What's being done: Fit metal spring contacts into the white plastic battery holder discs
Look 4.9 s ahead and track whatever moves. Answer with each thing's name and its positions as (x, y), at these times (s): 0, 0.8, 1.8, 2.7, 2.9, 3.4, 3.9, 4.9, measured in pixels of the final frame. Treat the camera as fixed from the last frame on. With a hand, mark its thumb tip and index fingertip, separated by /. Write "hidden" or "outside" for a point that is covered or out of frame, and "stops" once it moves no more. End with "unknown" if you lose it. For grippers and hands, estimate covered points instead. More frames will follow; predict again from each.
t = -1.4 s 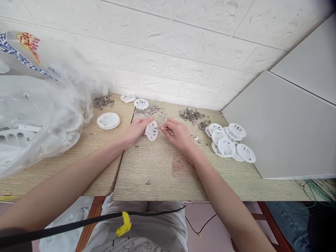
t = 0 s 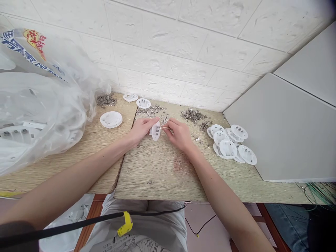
right hand: (163, 127)/(164, 131) (163, 128)/(163, 132) (165, 127)/(164, 130) (165, 128)/(164, 132) (165, 129)/(164, 132) (165, 127)/(166, 130) (162, 126)/(169, 131) (163, 126)/(170, 133)

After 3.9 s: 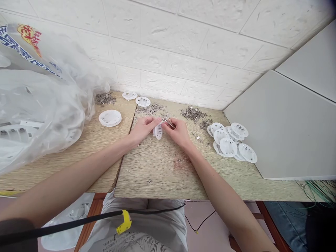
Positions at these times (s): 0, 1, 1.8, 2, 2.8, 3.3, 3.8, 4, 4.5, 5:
right hand: (162, 124)/(169, 129) (162, 124)/(170, 132) (166, 126)/(165, 130) (165, 126)/(164, 129) (166, 126)/(163, 129) (165, 127)/(162, 129) (165, 127)/(164, 132) (165, 124)/(169, 130) (163, 123)/(169, 129) (164, 123)/(170, 128)

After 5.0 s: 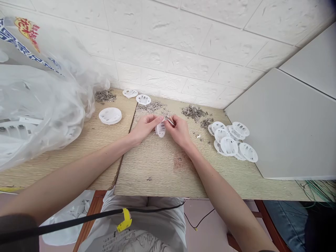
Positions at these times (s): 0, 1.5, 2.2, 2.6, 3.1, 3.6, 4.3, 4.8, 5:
left hand: (165, 116)/(163, 123) (163, 113)/(160, 123) (162, 113)/(157, 125) (163, 114)/(158, 125) (164, 115)/(161, 125) (161, 110)/(159, 121) (162, 113)/(160, 124) (164, 117)/(161, 124) (164, 126)/(163, 122)

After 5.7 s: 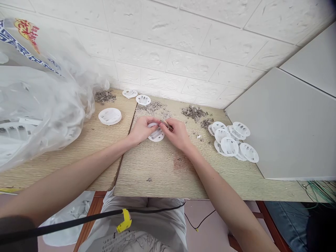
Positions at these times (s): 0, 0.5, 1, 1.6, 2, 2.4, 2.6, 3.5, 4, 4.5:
right hand: (161, 124)/(168, 132) (165, 123)/(165, 127) (164, 126)/(161, 127) (166, 126)/(163, 129) (166, 127)/(163, 130) (167, 126)/(163, 130) (167, 126)/(164, 130) (165, 127)/(164, 133) (165, 127)/(164, 134) (166, 126)/(161, 127)

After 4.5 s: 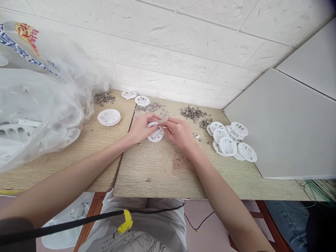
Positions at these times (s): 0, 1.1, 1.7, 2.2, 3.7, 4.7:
white plastic battery holder disc: (155, 132) (162, 117) (165, 122) (165, 124) stops
metal tweezers: (165, 127) (175, 118) (176, 117) (173, 119) stops
left hand: (158, 126)/(162, 120) (160, 114)/(163, 112) (166, 126)/(167, 117) (167, 129)/(168, 117) (168, 130)/(168, 118) (168, 131)/(167, 120)
right hand: (165, 126)/(160, 127) (167, 115)/(170, 127) (169, 117)/(175, 124) (169, 118)/(175, 124) (166, 119)/(170, 119) (170, 120)/(177, 117)

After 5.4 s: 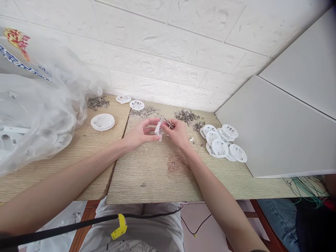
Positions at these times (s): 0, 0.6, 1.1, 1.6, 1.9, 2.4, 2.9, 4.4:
white plastic battery holder disc: (159, 130) (155, 126) (158, 128) (158, 128) (157, 128) (154, 125) (154, 125) (155, 128)
metal tweezers: (169, 123) (176, 119) (169, 123) (169, 124) (170, 123) (170, 122) (168, 127) (163, 128)
left hand: (162, 138)/(161, 121) (157, 128)/(157, 118) (160, 131)/(161, 121) (161, 132)/(162, 120) (161, 132)/(161, 120) (154, 121)/(156, 118) (152, 118)/(155, 121) (158, 125)/(159, 125)
right hand: (161, 124)/(163, 128) (168, 119)/(173, 124) (162, 122)/(169, 129) (161, 122)/(165, 129) (162, 121)/(165, 129) (164, 119)/(167, 129) (165, 127)/(161, 127) (163, 127)/(161, 132)

